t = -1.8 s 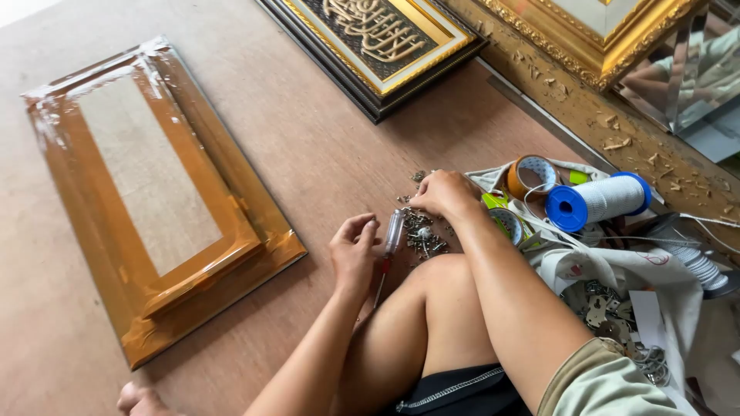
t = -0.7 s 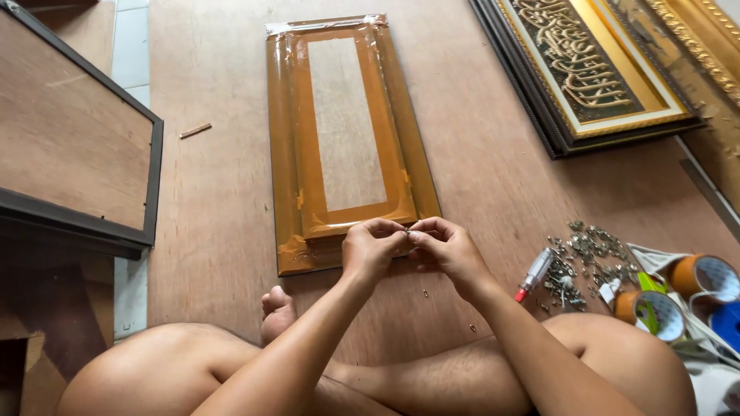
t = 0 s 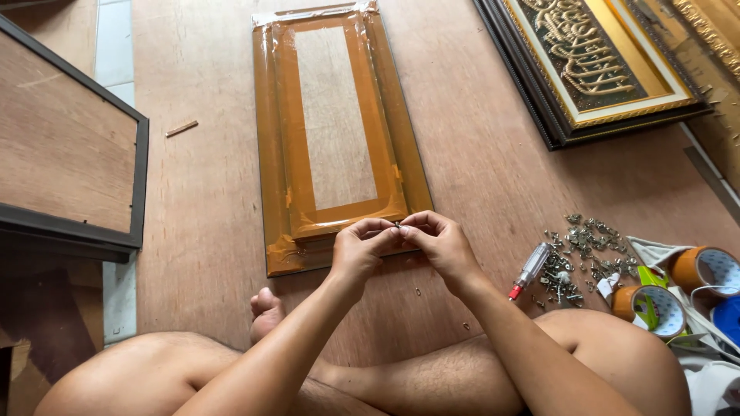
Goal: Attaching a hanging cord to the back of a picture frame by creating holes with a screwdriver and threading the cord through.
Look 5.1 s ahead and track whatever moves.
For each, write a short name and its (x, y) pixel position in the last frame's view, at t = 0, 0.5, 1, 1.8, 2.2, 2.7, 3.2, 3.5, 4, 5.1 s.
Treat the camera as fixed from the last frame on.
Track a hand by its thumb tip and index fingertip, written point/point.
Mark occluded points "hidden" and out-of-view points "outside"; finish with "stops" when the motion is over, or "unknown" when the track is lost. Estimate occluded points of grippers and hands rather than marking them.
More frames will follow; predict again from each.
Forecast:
clear screwdriver with red collar: (528, 272) (528, 272) (528, 272) (528, 272) (528, 272) (528, 272) (528, 272) (528, 272) (528, 272) (486, 252)
small metal screw: (399, 225) (401, 223) (400, 222) (403, 222) (404, 221) (404, 222) (403, 223) (402, 224) (402, 227) (381, 243)
small metal hanger ring: (397, 224) (399, 224) (398, 223) (400, 224) (401, 222) (403, 223) (402, 224) (401, 225) (400, 227) (379, 244)
left hand: (400, 232)/(397, 226) (400, 232)/(397, 222) (398, 232)/(400, 224) (404, 234)/(404, 226) (407, 231)/(405, 223) (410, 232)/(407, 222) (409, 233)/(405, 223) (406, 234)/(405, 225) (403, 236)/(401, 229) (376, 250)/(376, 237)
right hand: (405, 227)/(405, 222) (401, 227)/(402, 224) (402, 224)/(398, 225) (406, 222)/(401, 224) (411, 211)/(403, 221) (409, 216)/(407, 229) (409, 217)/(407, 232) (407, 225)/(406, 232) (412, 222)/(410, 234) (495, 265)/(484, 234)

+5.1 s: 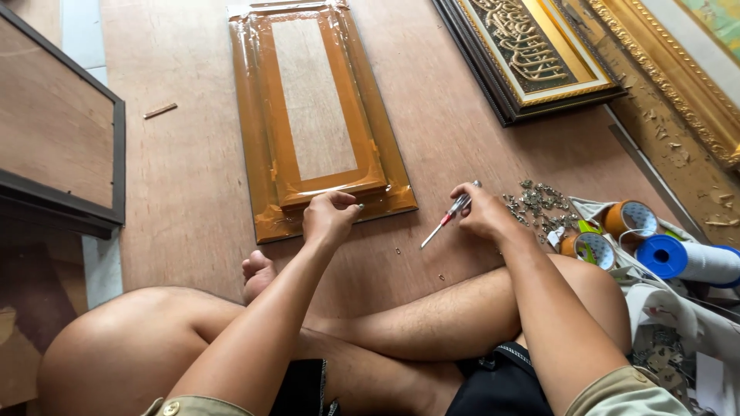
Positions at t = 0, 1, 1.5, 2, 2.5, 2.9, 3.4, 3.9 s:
clear screwdriver with red collar: (453, 213) (394, 172) (384, 180) (377, 182) (374, 183) (365, 183) (359, 182) (357, 178)
right hand: (461, 223)/(450, 198) (419, 182)/(411, 168) (403, 186)/(385, 179) (398, 186)/(378, 177) (397, 183)/(374, 179) (384, 180)/(367, 183) (372, 178)/(355, 182) (369, 171)/(365, 151)

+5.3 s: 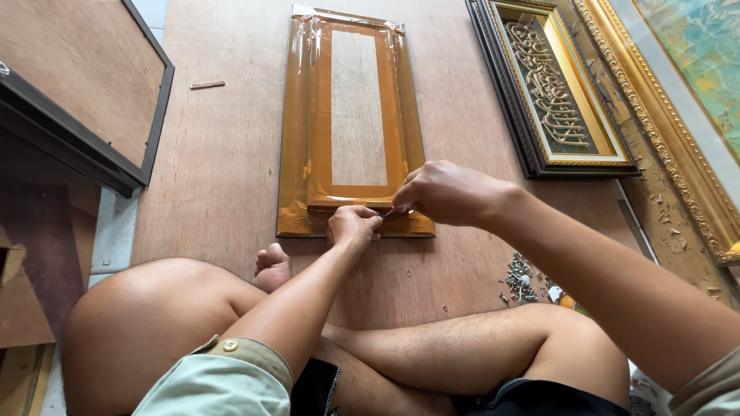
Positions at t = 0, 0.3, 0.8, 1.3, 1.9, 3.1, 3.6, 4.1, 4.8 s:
clear screwdriver with red collar: (395, 209) (401, 207) (398, 211) (433, 206) (413, 206) (396, 214) (419, 199) (412, 208) (403, 208)
right hand: (411, 203)/(400, 211) (403, 192)/(417, 204) (397, 200)/(401, 206) (452, 201)/(444, 196) (423, 206)/(415, 203) (402, 198)/(419, 204) (431, 196)/(427, 195) (420, 208)/(415, 203) (412, 212)/(408, 208)

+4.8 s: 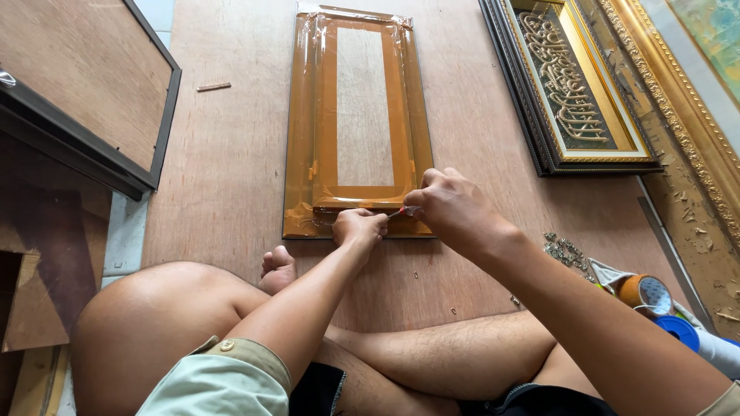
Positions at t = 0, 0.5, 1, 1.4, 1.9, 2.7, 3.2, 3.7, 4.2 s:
clear screwdriver with red collar: (408, 210) (411, 210) (406, 209) (435, 196) (424, 209) (411, 209) (402, 209) (398, 211) (396, 213)
left hand: (385, 226)/(382, 218) (383, 226)/(381, 218) (386, 226)/(382, 217) (387, 226)/(385, 218) (380, 226)/(379, 218) (382, 225)/(380, 218) (382, 226)/(381, 218) (382, 225)/(380, 217) (370, 223)/(369, 216)
right hand: (418, 215)/(413, 210) (421, 215)/(415, 210) (421, 210)/(410, 213) (449, 199)/(442, 194) (434, 216)/(425, 209) (422, 212)/(413, 208) (422, 209)/(410, 214) (413, 212)/(406, 216) (398, 197)/(416, 206)

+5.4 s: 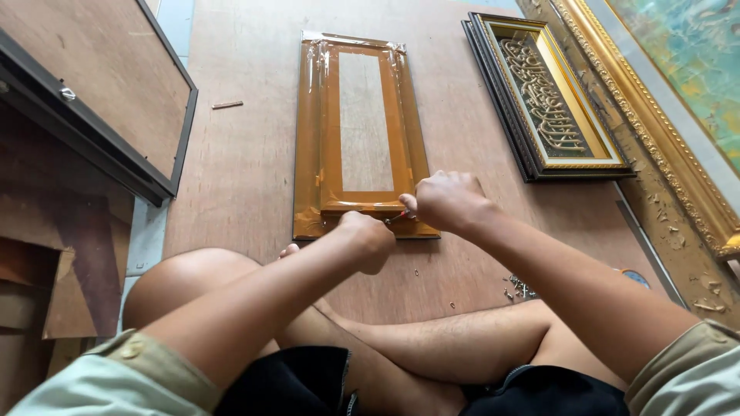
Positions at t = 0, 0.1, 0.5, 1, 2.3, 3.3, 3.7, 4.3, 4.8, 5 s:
left hand: (374, 256)/(374, 254) (358, 256)/(364, 254) (368, 253)/(376, 237) (374, 266)/(384, 232) stops
right hand: (405, 199)/(423, 209) (412, 211)/(409, 177) (404, 193)/(417, 195) (402, 200)/(410, 207) (426, 210)/(400, 177) (427, 202)/(424, 182) (416, 186)/(422, 197) (418, 191)/(421, 202) (412, 207)/(405, 206) (422, 200)/(423, 195)

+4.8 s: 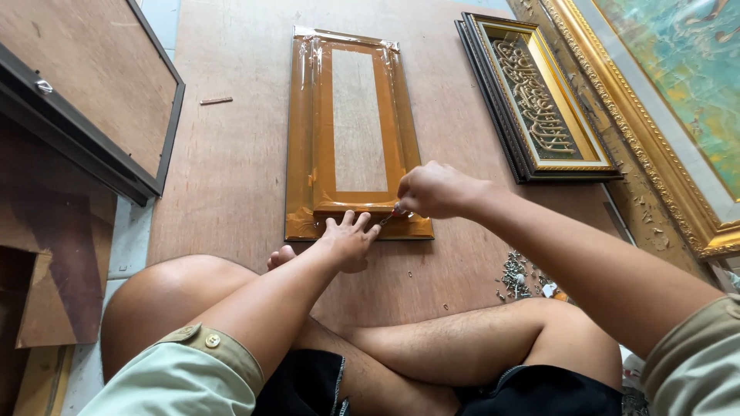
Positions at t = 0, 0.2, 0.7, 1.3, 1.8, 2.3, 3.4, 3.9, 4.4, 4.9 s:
clear screwdriver with red collar: (398, 209) (405, 205) (388, 214) (388, 212) (384, 224) (385, 219) (389, 213) (387, 216) (384, 219) (392, 213)
left hand: (364, 265)/(375, 228) (365, 265)/(378, 229) (381, 263)/(384, 227) stops
right hand: (404, 206)/(396, 204) (414, 199)/(415, 194) (388, 208)/(389, 205) (386, 202)/(396, 206) (379, 225)/(399, 224) (404, 211)/(407, 216) (391, 205)/(399, 195) (380, 216)/(386, 220) (394, 215)/(403, 220) (410, 207)/(387, 200)

